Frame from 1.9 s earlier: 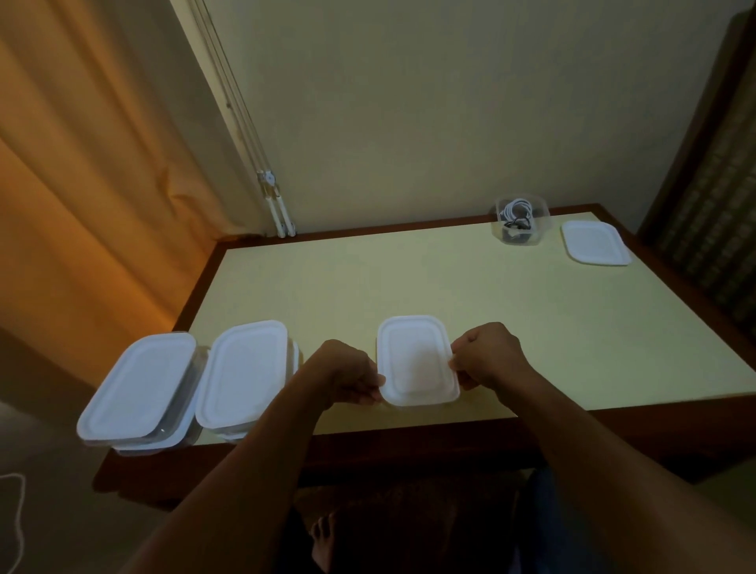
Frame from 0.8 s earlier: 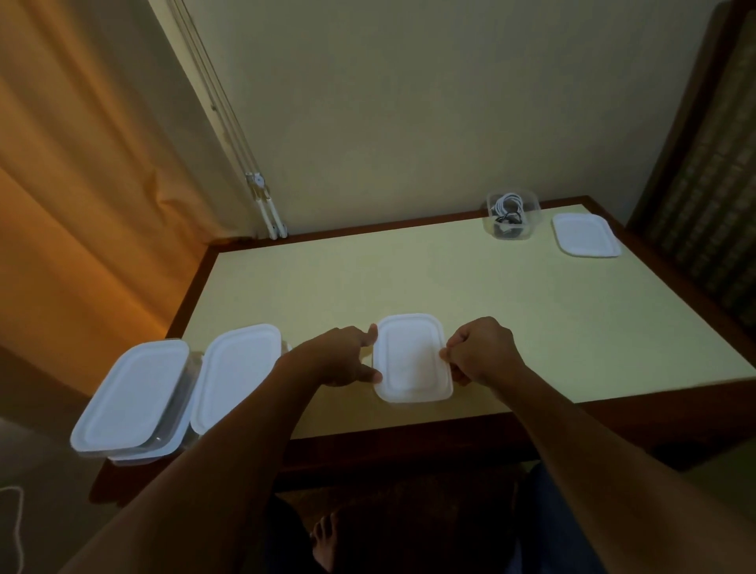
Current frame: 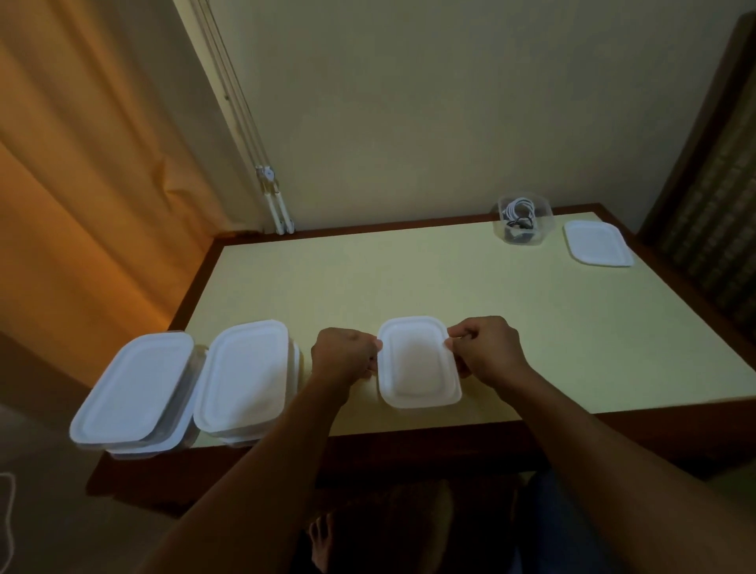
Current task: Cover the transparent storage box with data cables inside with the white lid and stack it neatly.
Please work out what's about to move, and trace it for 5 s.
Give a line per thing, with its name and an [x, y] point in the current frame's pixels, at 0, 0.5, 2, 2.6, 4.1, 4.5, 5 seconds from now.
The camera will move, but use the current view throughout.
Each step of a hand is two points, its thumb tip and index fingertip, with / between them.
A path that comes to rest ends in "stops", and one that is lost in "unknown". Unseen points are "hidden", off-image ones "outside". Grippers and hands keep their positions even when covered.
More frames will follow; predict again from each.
clear storage box with white lid: [418, 362] [372, 391] hidden hidden [353, 373] stops
transparent box with data cables: [523, 220] [523, 220] [523, 220] [520, 245] [490, 360] [483, 385] [483, 385]
left hand: [373, 351]/[377, 355] [325, 392]/[331, 379] [514, 243]/[507, 218] [506, 259]/[509, 259] [505, 330]/[497, 309] [570, 268]/[556, 256] [579, 243]/[564, 258]
right hand: [454, 343]/[452, 338] [409, 367]/[405, 358] [554, 248]/[567, 214] [548, 261]/[545, 260] [573, 334]/[580, 307] [637, 277]/[647, 258] [617, 253]/[627, 250]

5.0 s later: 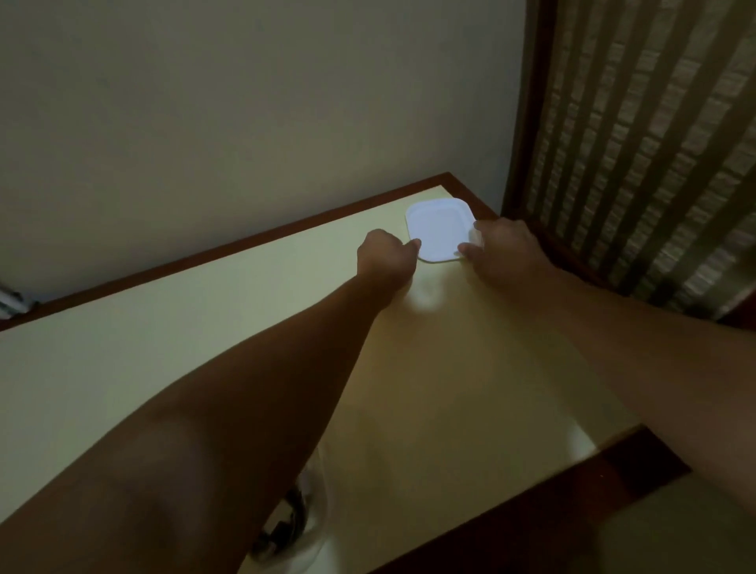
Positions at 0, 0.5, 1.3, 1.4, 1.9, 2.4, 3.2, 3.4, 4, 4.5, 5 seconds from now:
transparent box with data cables: [293, 518] [293, 518] [293, 518] [293, 518] [297, 527] [289, 460] [277, 506] [234, 573] outside outside outside
white plastic lid: [442, 228] [432, 250] [254, 473] [255, 481] [261, 481] [269, 458] [255, 511] [198, 553] outside outside outside
left hand: [415, 239]/[404, 261] [390, 283]/[389, 283] [185, 517]/[179, 547] [186, 529]/[183, 527] [166, 545]/[184, 520] [205, 426]/[190, 449] [188, 516]/[183, 538] [115, 559]/outside outside outside outside
right hand: [461, 243]/[476, 233] [482, 264]/[483, 257] [327, 463]/[332, 477] [328, 470]/[331, 480] [335, 480]/[349, 477] [308, 394]/[322, 409] [311, 484]/[310, 510] [275, 513]/[262, 551] outside outside outside/[170, 549]

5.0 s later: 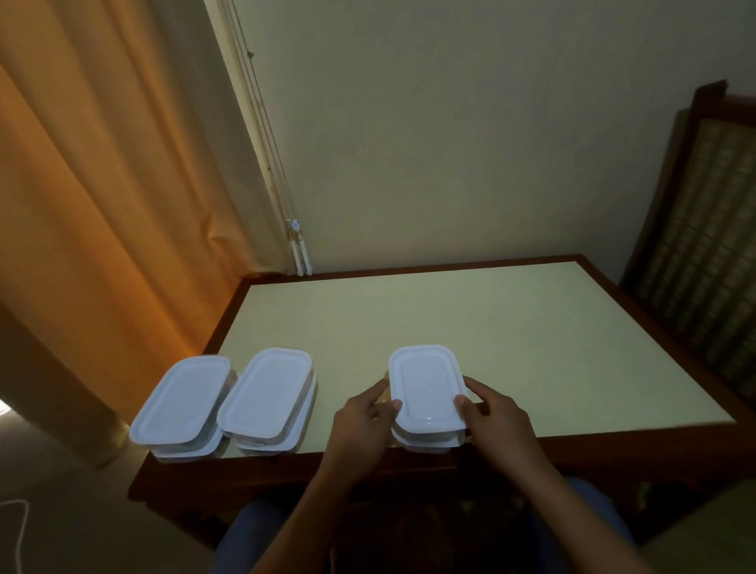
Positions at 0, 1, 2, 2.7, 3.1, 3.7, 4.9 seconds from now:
clear storage box with white lid: [428, 443] [561, 326] [563, 270] stops
transparent box with data cables: [426, 413] [562, 316] [565, 261] stops
white plastic lid: [426, 388] [563, 290] [567, 242] stops
stack of two white-lidded boxes: [269, 400] [269, 400] [269, 400] [269, 400] [269, 400] [272, 396] [411, 389]
left hand: [394, 399]/[393, 374] [542, 291]/[530, 291] [551, 248]/[551, 251] [469, 284]/[466, 268] [296, 379]/[292, 358] [254, 409]/[238, 383] [381, 404]/[381, 383]
right hand: [461, 394]/[460, 374] [588, 294]/[586, 287] [593, 244]/[586, 253] [523, 297]/[529, 282] [370, 367]/[382, 341] [284, 397]/[298, 375] [441, 380]/[434, 366]

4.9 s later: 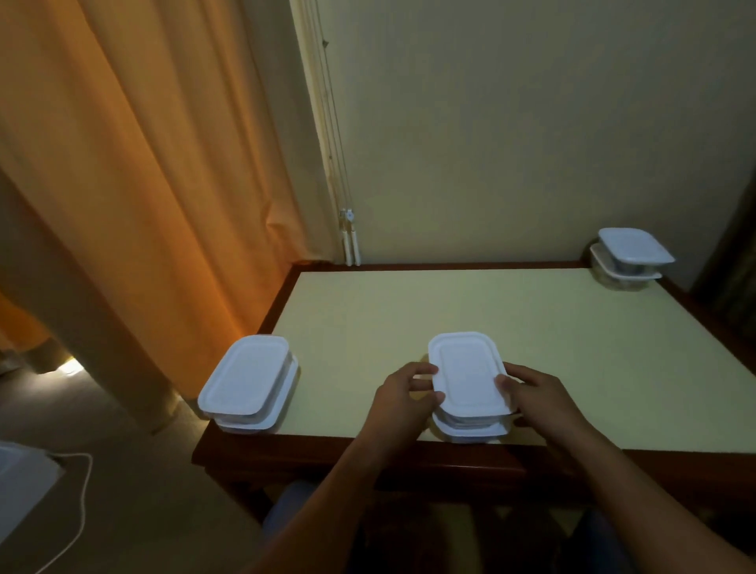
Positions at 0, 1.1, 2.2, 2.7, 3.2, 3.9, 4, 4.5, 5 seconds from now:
stack of two white-lidded boxes: [469, 385] [561, 317] [558, 255] stops
stack of two white-lidded boxes: [249, 382] [249, 382] [249, 382] [249, 382] [249, 382] [266, 382] [268, 382] [335, 376] [450, 365]
left hand: [441, 397]/[441, 375] [549, 313]/[532, 295] [545, 252]/[540, 240] [500, 276]/[493, 258] [330, 336]/[328, 308] [229, 376]/[231, 355] [227, 375]/[230, 357] [306, 365]/[294, 343] [435, 352]/[419, 330]
right hand: [502, 378]/[493, 364] [602, 314]/[588, 304] [587, 246]/[585, 253] [523, 278]/[536, 254] [383, 334]/[397, 298] [246, 380]/[276, 344] [248, 379]/[278, 343] [328, 374]/[345, 337] [459, 362]/[469, 326]

